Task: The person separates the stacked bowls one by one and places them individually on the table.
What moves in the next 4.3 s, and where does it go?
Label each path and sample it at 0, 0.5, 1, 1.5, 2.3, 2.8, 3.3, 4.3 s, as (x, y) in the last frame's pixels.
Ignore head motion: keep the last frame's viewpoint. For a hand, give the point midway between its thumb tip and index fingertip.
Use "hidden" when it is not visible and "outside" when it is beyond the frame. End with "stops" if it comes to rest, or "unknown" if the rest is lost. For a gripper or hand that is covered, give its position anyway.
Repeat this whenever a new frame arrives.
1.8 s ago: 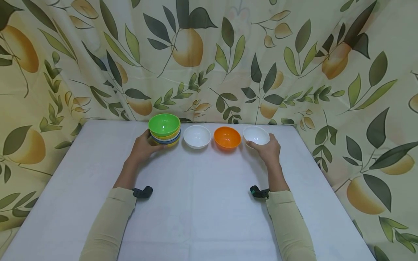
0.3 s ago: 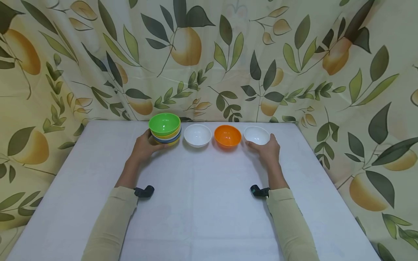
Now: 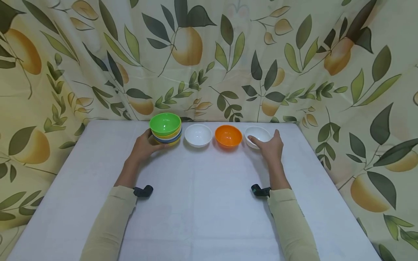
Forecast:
right hand: (271, 133) (253, 123) (225, 117) (202, 119) (182, 120) (175, 123) (173, 124) (171, 121)

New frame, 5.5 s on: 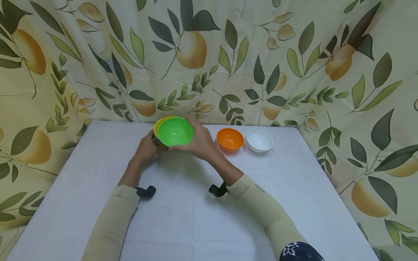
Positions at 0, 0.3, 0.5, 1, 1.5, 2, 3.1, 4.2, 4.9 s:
green plastic bowl: (176, 133) (181, 137) (183, 141) (186, 150) (188, 156) (188, 160) (186, 164) stops
right hand: (185, 131) (189, 137) (191, 140) (194, 150) (195, 157) (194, 160) stops

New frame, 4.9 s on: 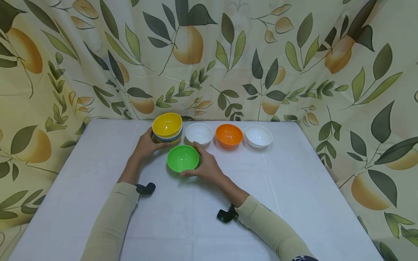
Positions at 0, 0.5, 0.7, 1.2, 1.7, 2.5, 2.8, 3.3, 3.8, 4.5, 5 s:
yellow plastic bowl: (167, 125) (167, 125) (167, 125) (167, 125) (167, 125) (167, 126) (167, 125) (167, 125) (167, 121) (171, 123) (179, 128)
right hand: (195, 157) (197, 156) (198, 155) (195, 141) (183, 120) (177, 125) (176, 126) (176, 124) (176, 119) (182, 121) (188, 128)

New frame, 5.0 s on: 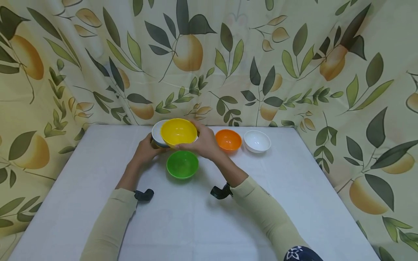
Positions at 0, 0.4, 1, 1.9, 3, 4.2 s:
yellow plastic bowl: (179, 133) (187, 138) (198, 144) (213, 153) (217, 161) (217, 163)
right hand: (188, 132) (196, 136) (206, 143) (224, 152) (226, 161) (226, 164)

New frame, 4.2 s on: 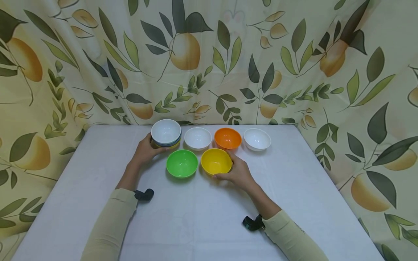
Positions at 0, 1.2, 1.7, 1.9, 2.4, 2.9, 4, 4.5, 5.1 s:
right hand: (225, 162) (225, 165) (226, 162) (228, 161) (224, 147) (205, 130) (180, 122) (173, 134) (173, 133)

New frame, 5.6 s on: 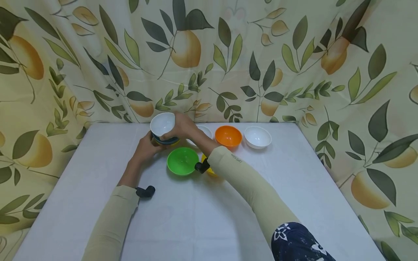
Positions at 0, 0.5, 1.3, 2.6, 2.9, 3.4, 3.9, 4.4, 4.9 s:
white plastic bowl: (165, 125) (166, 126) (181, 128) (221, 142) (233, 144) (245, 149) (250, 154) (250, 159) (251, 161)
right hand: (173, 127) (175, 127) (189, 131) (228, 143) (239, 147) (251, 152) (257, 156) (256, 159) (258, 161)

